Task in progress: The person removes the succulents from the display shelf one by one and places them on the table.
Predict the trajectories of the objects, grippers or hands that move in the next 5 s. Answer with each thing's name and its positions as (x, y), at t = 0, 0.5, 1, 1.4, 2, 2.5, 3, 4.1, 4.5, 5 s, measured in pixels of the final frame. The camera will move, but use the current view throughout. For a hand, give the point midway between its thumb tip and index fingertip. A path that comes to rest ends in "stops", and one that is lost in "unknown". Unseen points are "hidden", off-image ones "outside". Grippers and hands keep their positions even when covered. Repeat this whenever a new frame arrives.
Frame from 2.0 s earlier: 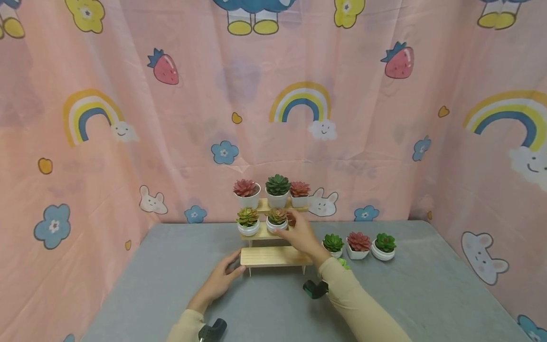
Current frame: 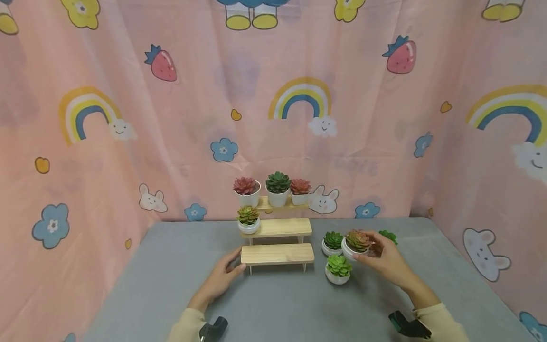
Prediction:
orange-green succulent in round white pot: (356, 245) (368, 259) (372, 266) (370, 270) stops
right hand: (360, 241) (373, 255) (374, 262) (373, 266) (372, 267) (373, 267) (363, 240) (261, 219) stops

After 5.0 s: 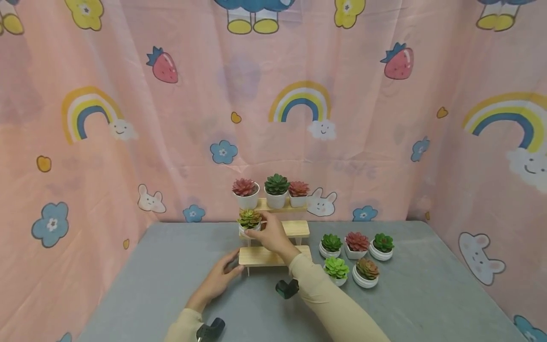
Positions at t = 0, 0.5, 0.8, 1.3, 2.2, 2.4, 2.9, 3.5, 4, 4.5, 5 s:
yellow-green succulent in round white pot: (250, 222) (252, 223) (257, 226) (267, 232) (299, 245) (310, 247) (332, 249) (356, 251) (373, 250) (388, 249) (399, 254)
right hand: (257, 221) (260, 222) (263, 224) (273, 231) (307, 242) (316, 244) (337, 245) (361, 246) (377, 246) (394, 246) (403, 252)

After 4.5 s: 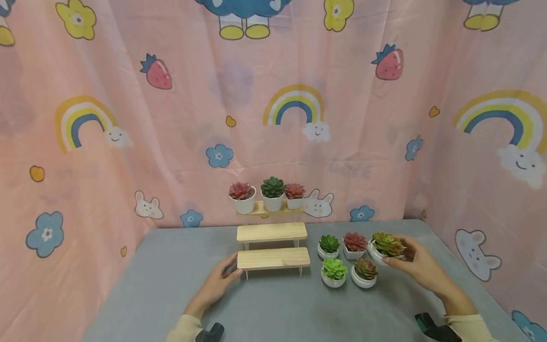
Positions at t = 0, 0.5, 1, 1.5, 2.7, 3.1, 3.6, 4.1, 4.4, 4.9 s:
yellow-green succulent in round white pot: (385, 248) (394, 251) (394, 263) (392, 270) (394, 272) stops
right hand: (391, 245) (400, 251) (403, 260) (400, 265) (400, 268) (400, 266) (397, 246) (358, 224) (332, 211) (309, 196)

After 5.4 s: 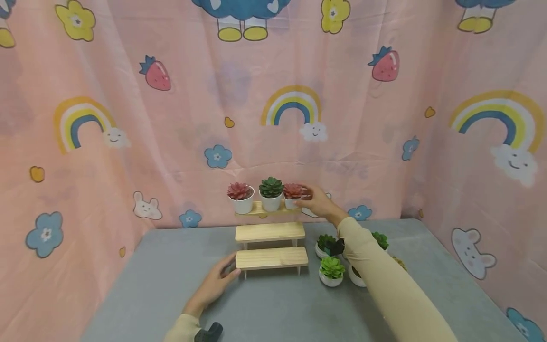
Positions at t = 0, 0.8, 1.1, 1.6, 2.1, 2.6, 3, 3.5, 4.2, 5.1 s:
pink succulent in angular white pot: (293, 196) (297, 195) (304, 193) (312, 201) (320, 214) (326, 234) (329, 249) (335, 273) (338, 292) (341, 301)
right hand: (300, 192) (305, 194) (310, 191) (320, 198) (327, 212) (333, 229) (336, 244) (341, 268) (344, 288) (348, 298)

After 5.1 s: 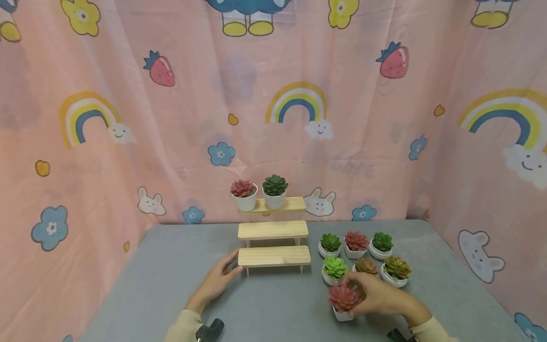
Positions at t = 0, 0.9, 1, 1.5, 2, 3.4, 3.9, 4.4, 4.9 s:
dark green succulent in tall white pot: (274, 191) (274, 191) (274, 191) (274, 191) (274, 191) (275, 192) (285, 190) (296, 195) (317, 209)
right hand: (351, 299) (357, 302) (358, 299) (357, 265) (333, 231) (284, 189) (292, 187) (303, 193) (323, 207)

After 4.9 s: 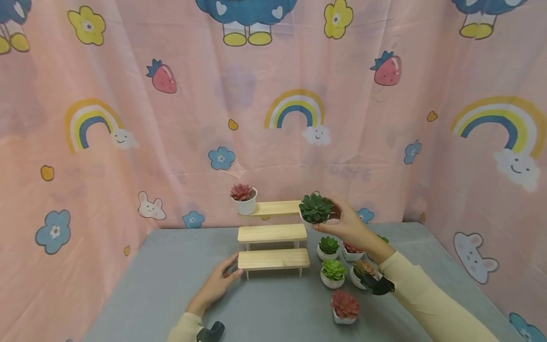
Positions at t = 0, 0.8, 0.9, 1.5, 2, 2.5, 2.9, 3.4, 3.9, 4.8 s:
dark green succulent in tall white pot: (315, 212) (341, 237) (345, 240) (359, 256) (370, 269) (380, 279) (383, 288) (379, 297) (378, 301) (378, 302)
right hand: (321, 209) (347, 231) (351, 234) (367, 248) (378, 261) (387, 272) (390, 281) (388, 289) (386, 292) (383, 259)

